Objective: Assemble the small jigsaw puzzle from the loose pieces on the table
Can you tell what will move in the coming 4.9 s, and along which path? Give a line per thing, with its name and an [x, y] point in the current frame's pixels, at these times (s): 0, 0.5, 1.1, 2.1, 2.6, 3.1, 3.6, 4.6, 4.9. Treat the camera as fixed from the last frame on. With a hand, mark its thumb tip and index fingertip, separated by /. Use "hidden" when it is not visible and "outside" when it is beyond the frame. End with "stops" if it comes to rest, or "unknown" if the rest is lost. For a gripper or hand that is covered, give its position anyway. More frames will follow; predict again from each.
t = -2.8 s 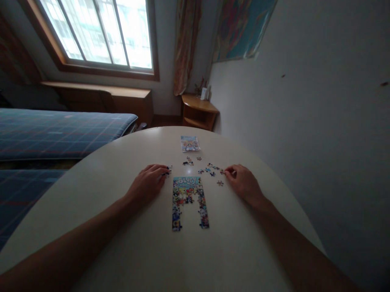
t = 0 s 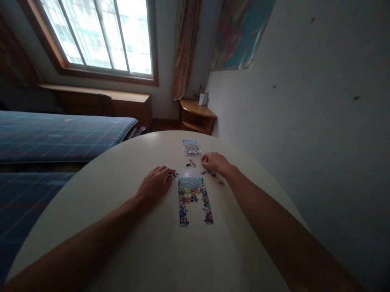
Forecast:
small multicolored jigsaw piece: [202, 161] [203, 162] [202, 160] [195, 186] [193, 188] [196, 185] stops
left hand: [171, 177]/[174, 175] [171, 177]/[174, 175] [182, 185]/[185, 182] [191, 192]/[191, 189] [190, 192]/[189, 188] [193, 186]/[194, 183] [192, 187]/[193, 185] stops
right hand: [204, 164]/[202, 162] [204, 165]/[204, 165] [203, 165]/[201, 161] [195, 188]/[194, 185] [194, 193]/[194, 187] [196, 187]/[196, 182] [196, 189]/[196, 185] [194, 197]/[191, 189] [195, 190]/[194, 182]

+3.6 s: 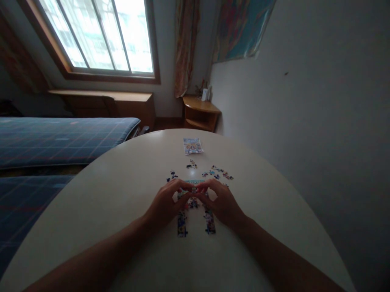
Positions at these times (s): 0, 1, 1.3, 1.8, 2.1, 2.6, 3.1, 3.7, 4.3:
small multicolored jigsaw piece: [194, 191] [193, 189] [193, 189] [194, 190] [195, 190] [196, 191] [196, 190] [195, 192] [195, 203]
right hand: [195, 193]/[196, 189] [195, 202]/[191, 192] [196, 194]/[194, 186] [197, 193]/[197, 188] [198, 193]/[198, 189] [197, 194]/[197, 190] [198, 194]/[196, 190] [199, 195]/[198, 195] [197, 205]/[199, 207]

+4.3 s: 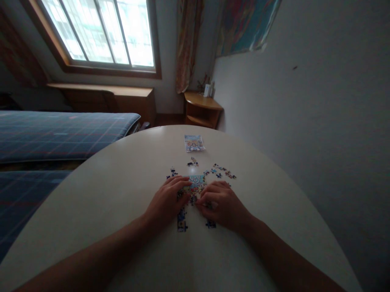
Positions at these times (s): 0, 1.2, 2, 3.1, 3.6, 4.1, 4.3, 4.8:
right hand: [198, 204]/[200, 207] [199, 207]/[199, 208] [232, 173]/[228, 167] [237, 175]/[231, 172] [234, 174]/[230, 173] [233, 181]/[231, 181] [228, 185]/[228, 185] [224, 186]/[226, 185]

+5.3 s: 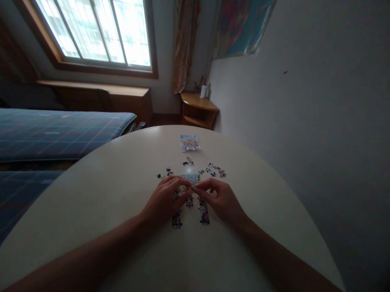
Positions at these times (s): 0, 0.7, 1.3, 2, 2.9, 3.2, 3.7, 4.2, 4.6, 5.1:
small multicolored jigsaw piece: [192, 187] [194, 188] [193, 189] [194, 191] [193, 190] [193, 190] [193, 191] [192, 194] stops
left hand: [189, 192]/[191, 187] [189, 191]/[191, 189] [190, 193]/[194, 188] [189, 193]/[189, 192] [189, 192]/[189, 191] [188, 193]/[190, 191] [188, 193]/[189, 192] stops
right hand: [194, 188]/[194, 189] [196, 190]/[193, 188] [197, 192]/[195, 189] [196, 194]/[196, 190] [196, 194]/[193, 189] [195, 193]/[194, 190] [196, 194]/[194, 190] [195, 196]/[195, 196] stops

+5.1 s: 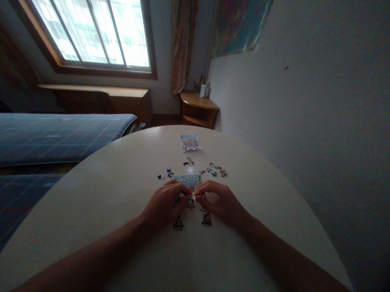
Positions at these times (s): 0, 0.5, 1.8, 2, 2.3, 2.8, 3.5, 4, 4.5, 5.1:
left hand: [188, 195]/[190, 196] [189, 198]/[191, 198] [187, 196]/[193, 188] [187, 196]/[193, 189] [186, 196]/[192, 189] [187, 196]/[192, 190] [186, 197]/[192, 190] [186, 197]/[191, 191] [187, 196]/[192, 191] [191, 205]/[201, 199]
right hand: [197, 198]/[195, 197] [195, 197]/[196, 196] [198, 192]/[197, 186] [198, 193]/[196, 188] [198, 194]/[196, 188] [198, 192]/[197, 187] [199, 199]/[197, 196] [200, 200]/[198, 197] [200, 198]/[198, 196] [202, 193]/[199, 193]

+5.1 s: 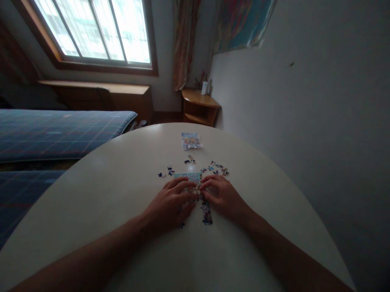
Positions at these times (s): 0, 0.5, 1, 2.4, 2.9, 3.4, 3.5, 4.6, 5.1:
left hand: [191, 204]/[202, 198] [191, 204]/[202, 201] [192, 204]/[200, 203] [186, 194]/[195, 188] [164, 172]/[172, 166] [165, 173]/[170, 161] [165, 174]/[170, 163] [167, 176]/[172, 167] [169, 177]/[172, 167]
right hand: [203, 191]/[200, 191] [203, 193]/[199, 192] [203, 192]/[199, 191] [205, 202]/[198, 186] [220, 176]/[216, 167] [221, 176]/[218, 168] [222, 176]/[218, 168] [226, 176]/[225, 166] [227, 176]/[226, 166]

